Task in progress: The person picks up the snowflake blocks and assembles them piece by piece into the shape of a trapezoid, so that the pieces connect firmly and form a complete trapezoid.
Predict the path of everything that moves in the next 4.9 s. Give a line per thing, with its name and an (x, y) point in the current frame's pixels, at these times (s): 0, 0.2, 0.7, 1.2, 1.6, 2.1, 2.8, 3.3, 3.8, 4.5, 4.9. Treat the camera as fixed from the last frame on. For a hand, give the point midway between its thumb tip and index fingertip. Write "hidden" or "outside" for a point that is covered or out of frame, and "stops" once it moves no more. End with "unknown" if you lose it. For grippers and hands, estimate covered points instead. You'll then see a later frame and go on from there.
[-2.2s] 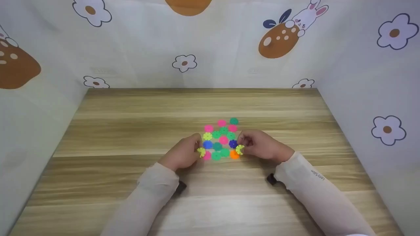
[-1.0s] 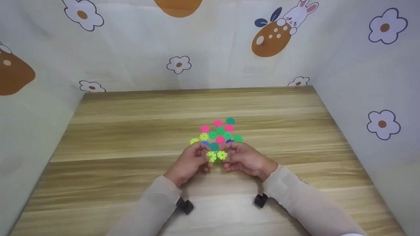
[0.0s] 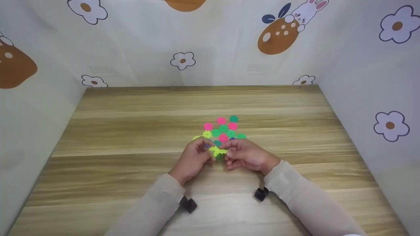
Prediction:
green snowflake block: (241, 136) (241, 136) (241, 136) (241, 136) (241, 136) (241, 136) (242, 141) (239, 143) (227, 151) stops
right hand: (220, 153) (221, 154) (221, 157) (220, 156) (227, 144) (239, 135) (240, 144) (237, 144) (227, 151) stops

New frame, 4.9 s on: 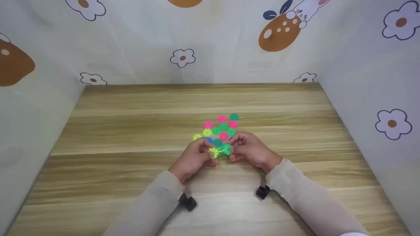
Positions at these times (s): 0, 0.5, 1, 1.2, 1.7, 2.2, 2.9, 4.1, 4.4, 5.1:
yellow snowflake block: (214, 153) (213, 152) (204, 152) stops
green snowflake block: (227, 150) (226, 148) (220, 150) stops
orange snowflake block: (235, 152) (235, 152) (235, 152) (235, 152) (235, 152) (236, 155) (228, 148) stops
right hand: (227, 149) (225, 148) (223, 150) (228, 146) (232, 154) (233, 158) (225, 149) (225, 149) (225, 149) (223, 152)

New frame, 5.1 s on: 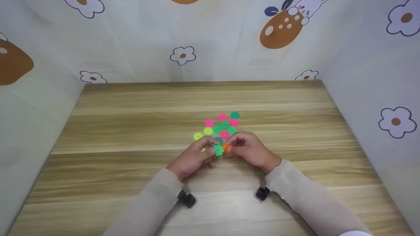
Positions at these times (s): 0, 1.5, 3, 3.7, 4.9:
yellow snowflake block: (203, 149) (202, 147) (202, 147) (203, 148) (200, 138)
orange snowflake block: (226, 147) (225, 145) (224, 145) (224, 147) (217, 152)
dark blue snowflake block: hidden (234, 142) (233, 143) (232, 147) (224, 157)
left hand: (215, 149) (213, 146) (213, 147) (214, 148) (205, 138)
right hand: (223, 151) (232, 144) (228, 143) (228, 145) (224, 153)

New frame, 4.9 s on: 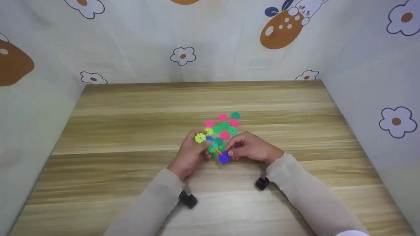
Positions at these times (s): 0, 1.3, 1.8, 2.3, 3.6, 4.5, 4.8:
green snowflake block: (213, 147) (206, 152) stops
orange snowflake block: (218, 152) (202, 159) stops
dark blue snowflake block: (224, 157) (200, 168) stops
green snowflake block: (232, 131) (234, 136) (236, 140) stops
right hand: (224, 153) (231, 138) (234, 143) stops

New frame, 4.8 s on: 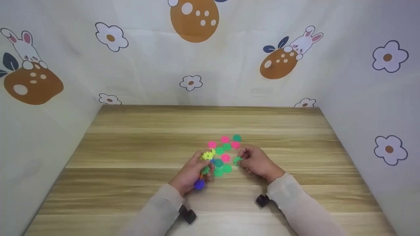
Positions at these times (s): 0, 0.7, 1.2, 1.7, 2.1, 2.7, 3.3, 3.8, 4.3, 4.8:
yellow snowflake block: (207, 156) (208, 156) (208, 156) (208, 156) (213, 155) (217, 157) stops
green snowflake block: (205, 170) (206, 171) (205, 171) (205, 170) (211, 169) (212, 171) stops
green snowflake block: (237, 161) (237, 160) (237, 160) (236, 160) (231, 152) (226, 153) (226, 156) stops
left hand: (208, 158) (208, 157) (208, 157) (208, 156) (213, 156) (216, 157) (218, 160) stops
right hand: (236, 163) (236, 162) (236, 162) (234, 160) (229, 153) (223, 154) (222, 156) (225, 157) stops

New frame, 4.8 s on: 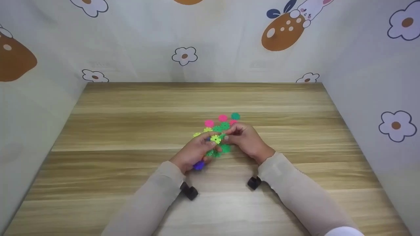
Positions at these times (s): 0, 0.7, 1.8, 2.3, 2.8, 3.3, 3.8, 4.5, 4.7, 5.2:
pink snowflake block: (233, 122) hidden (234, 129) (235, 134) (230, 131) stops
teal snowflake block: (236, 116) (236, 116) (236, 116) (236, 116) (236, 116) (236, 116) (236, 116) (234, 117) (234, 125) (237, 132)
right hand: (222, 140) (221, 136) (233, 131) (234, 136) (229, 130) (227, 132) (227, 134) (234, 122) (234, 126) (233, 135)

